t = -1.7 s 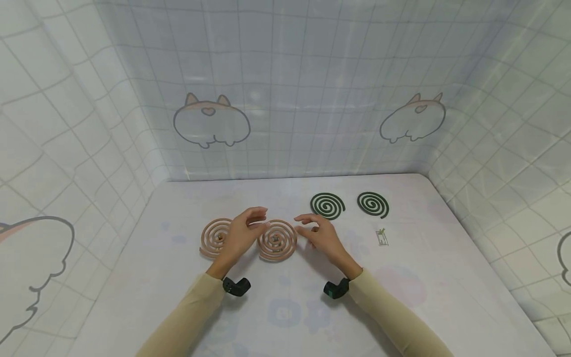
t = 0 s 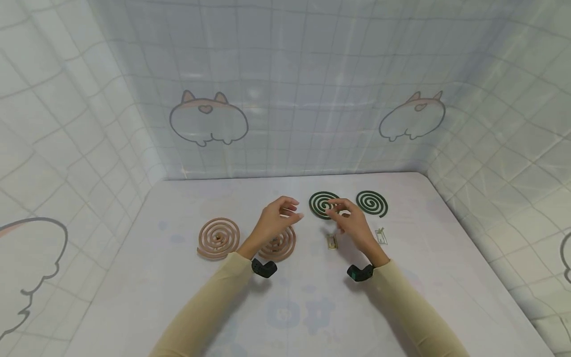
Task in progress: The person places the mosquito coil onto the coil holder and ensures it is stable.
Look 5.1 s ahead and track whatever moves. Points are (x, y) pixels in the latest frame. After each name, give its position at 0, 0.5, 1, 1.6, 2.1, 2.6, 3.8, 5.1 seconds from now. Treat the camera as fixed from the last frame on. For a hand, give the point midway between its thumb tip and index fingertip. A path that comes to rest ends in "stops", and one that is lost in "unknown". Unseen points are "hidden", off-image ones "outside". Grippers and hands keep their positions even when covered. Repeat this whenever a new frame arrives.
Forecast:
left hand: (293, 210) (299, 209) (303, 207) (304, 204) (305, 202) (305, 201) (310, 203) (315, 208)
right hand: (321, 208) (328, 208) (334, 205) (336, 203) (334, 202) (333, 204) (332, 202) (337, 205)

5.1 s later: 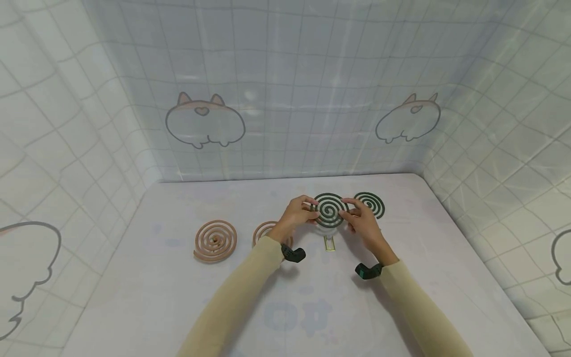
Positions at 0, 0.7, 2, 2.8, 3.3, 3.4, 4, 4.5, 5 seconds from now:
green spiral mosquito coil: (329, 210) (332, 217) (336, 232) (337, 221) (336, 228) (336, 229) (331, 232) (332, 235) (333, 237)
left hand: (312, 210) (315, 218) (319, 225) (318, 225) (317, 224) (317, 225) (316, 224) (316, 228) (317, 229)
right hand: (334, 207) (337, 215) (338, 222) (345, 217) (343, 223) (342, 224) (339, 231) (338, 234) (338, 236)

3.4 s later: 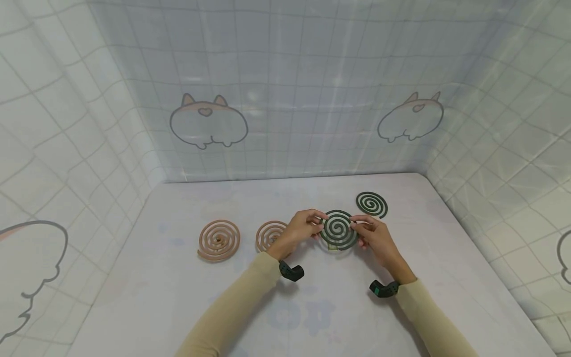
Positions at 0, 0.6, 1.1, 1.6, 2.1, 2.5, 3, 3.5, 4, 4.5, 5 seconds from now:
right hand: (345, 223) (341, 230) (341, 234) stops

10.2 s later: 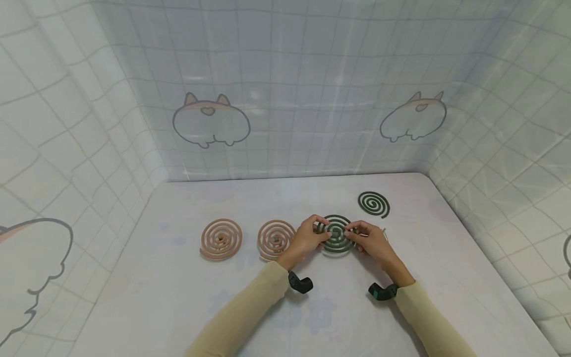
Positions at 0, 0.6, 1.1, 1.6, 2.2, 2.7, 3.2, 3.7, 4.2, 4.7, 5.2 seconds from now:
left hand: (324, 231) (323, 230) (323, 231) (323, 231) (322, 232) (321, 232) (320, 229) (320, 222) (322, 216) (334, 209) (351, 207)
right hand: (339, 232) (339, 233) (338, 235) (337, 235) (338, 234) (338, 234) (340, 232) (343, 228) (346, 224) (352, 221) (363, 216)

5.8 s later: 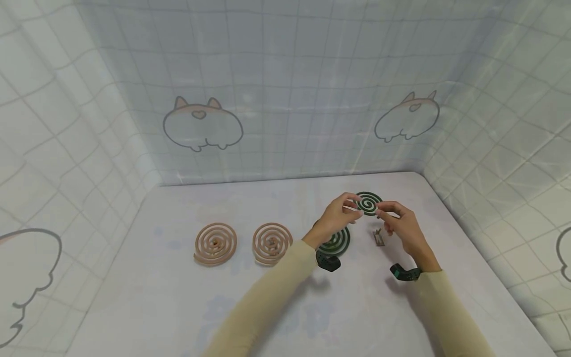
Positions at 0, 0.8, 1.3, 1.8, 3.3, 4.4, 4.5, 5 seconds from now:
green spiral mosquito coil: (368, 203) (368, 203) (368, 203) (369, 203) (373, 197) (373, 207) (375, 209) (378, 212)
right hand: (371, 210) (382, 203) (383, 202) (378, 204) (380, 202) (383, 203) (382, 203) (383, 209)

